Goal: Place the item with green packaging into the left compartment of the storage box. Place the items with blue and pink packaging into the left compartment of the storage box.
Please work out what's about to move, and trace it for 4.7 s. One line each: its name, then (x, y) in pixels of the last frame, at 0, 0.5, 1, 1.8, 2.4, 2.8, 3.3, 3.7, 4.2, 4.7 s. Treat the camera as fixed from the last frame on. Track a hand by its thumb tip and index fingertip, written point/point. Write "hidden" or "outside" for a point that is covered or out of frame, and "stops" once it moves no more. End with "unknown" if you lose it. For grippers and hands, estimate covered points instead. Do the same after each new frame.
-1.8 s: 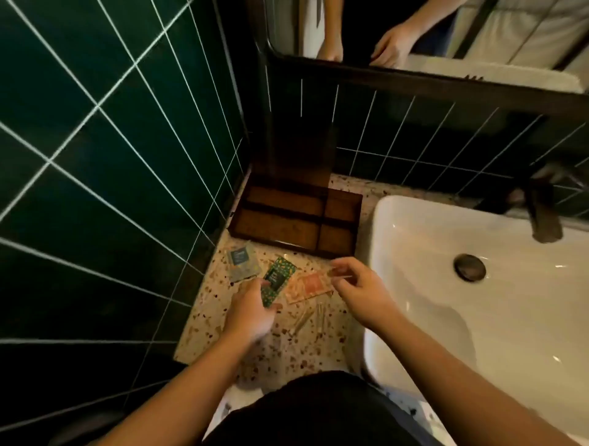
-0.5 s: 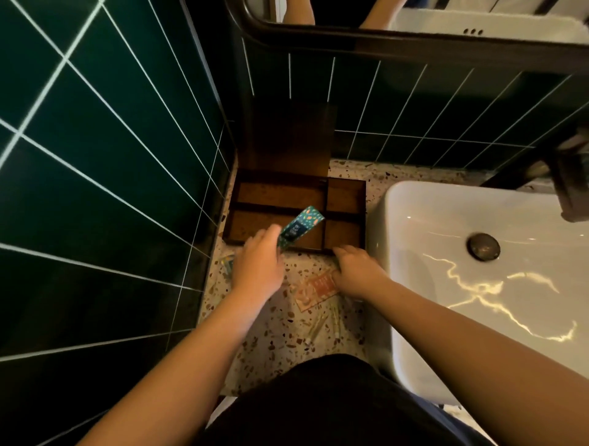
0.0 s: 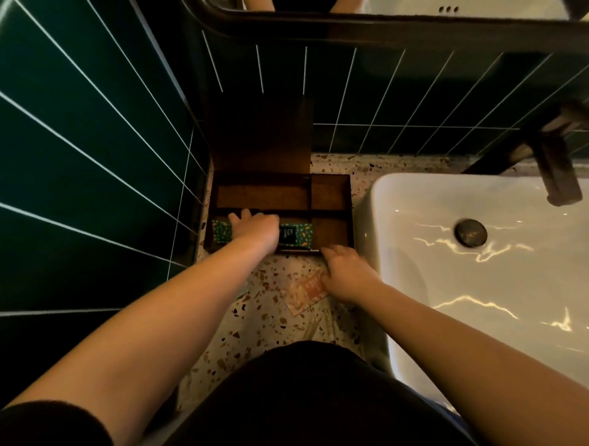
blue square sachet: (221, 274) (221, 274) (221, 274) (235, 275) (240, 284) (236, 242) (243, 227) (238, 231) (235, 223) (233, 222)
pink sachet: (306, 292) (306, 292) (306, 292) (296, 297) (299, 296) (295, 239) (266, 226) (264, 236) (265, 236) (258, 236)
left hand: (262, 237)/(274, 219) (286, 244)/(274, 231) (291, 242)/(279, 229) (244, 289)/(226, 263) (239, 287)/(235, 264) (228, 238)/(232, 223) (235, 221)/(242, 209) (234, 234)/(230, 211) (240, 237)/(244, 217) (237, 237)/(242, 218)
right hand: (322, 274)/(322, 246) (322, 275)/(322, 245) (321, 275)/(322, 245) (306, 309)/(299, 273) (309, 300)/(310, 285) (304, 241)/(303, 232) (281, 225)/(272, 209) (283, 234)/(271, 222) (282, 252)/(275, 237) (276, 254)/(266, 241)

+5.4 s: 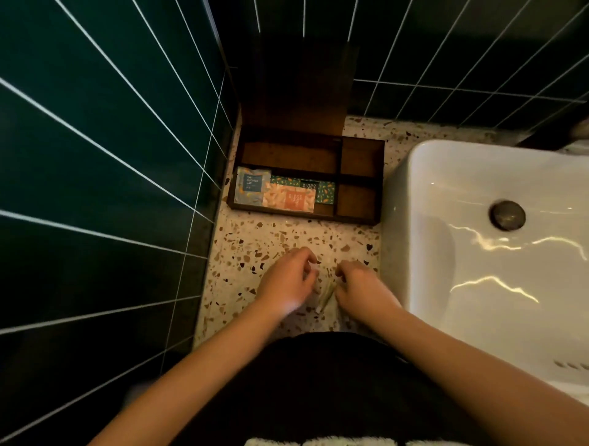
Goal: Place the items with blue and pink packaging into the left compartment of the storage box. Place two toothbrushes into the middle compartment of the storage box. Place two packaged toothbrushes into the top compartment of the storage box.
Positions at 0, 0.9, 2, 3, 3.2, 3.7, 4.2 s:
small pale tube: (325, 298) (313, 285) (318, 197) stops
small pale tube: hidden (340, 287) (328, 199) stops
left hand: (316, 268)/(315, 262) (314, 286)/(312, 287) (318, 195)/(314, 189) (373, 220)/(375, 223) (442, 256)/(443, 255) outside outside
right hand: (337, 284)/(336, 273) (339, 292)/(342, 293) (330, 182)/(331, 184) (419, 227)/(415, 222) (480, 276)/(478, 270) outside outside

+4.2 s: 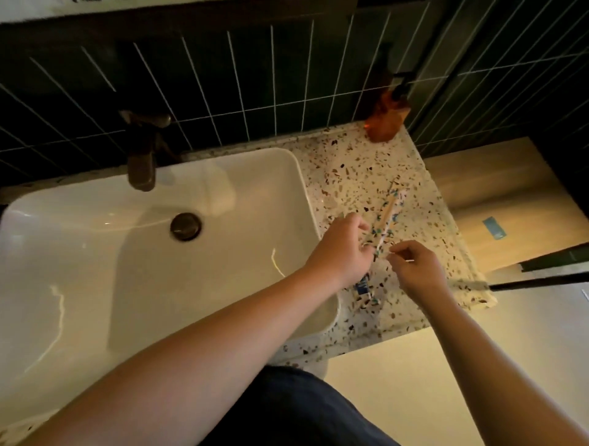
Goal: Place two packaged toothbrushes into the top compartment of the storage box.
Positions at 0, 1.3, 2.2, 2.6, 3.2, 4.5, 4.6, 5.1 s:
long patterned toothbrush packet: (372, 253) (351, 242) outside outside outside outside stops
long patterned toothbrush packet: (387, 232) (417, 215) outside outside outside outside outside outside
left hand: (371, 245)/(368, 225) (357, 226)/(338, 197) outside outside outside outside outside outside
right hand: (390, 251)/(389, 250) (395, 229)/(395, 237) outside outside outside outside outside outside

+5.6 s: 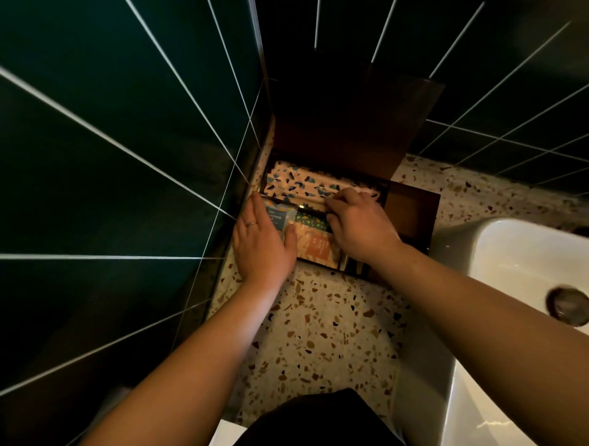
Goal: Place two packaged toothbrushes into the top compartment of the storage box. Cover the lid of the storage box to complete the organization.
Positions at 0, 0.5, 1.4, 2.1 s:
long patterned toothbrush packet: (320, 189) (319, 193) (330, 197) hidden
dark brown storage box lid: (350, 120) (350, 120) (351, 128) (317, 215)
left hand: (292, 225)/(254, 193) (296, 213)/(256, 181) (279, 97)/(271, 98) (260, 226)/(256, 221)
right hand: (329, 215)/(328, 199) (354, 195)/(352, 175) (409, 163)/(414, 146) (374, 264)/(378, 254)

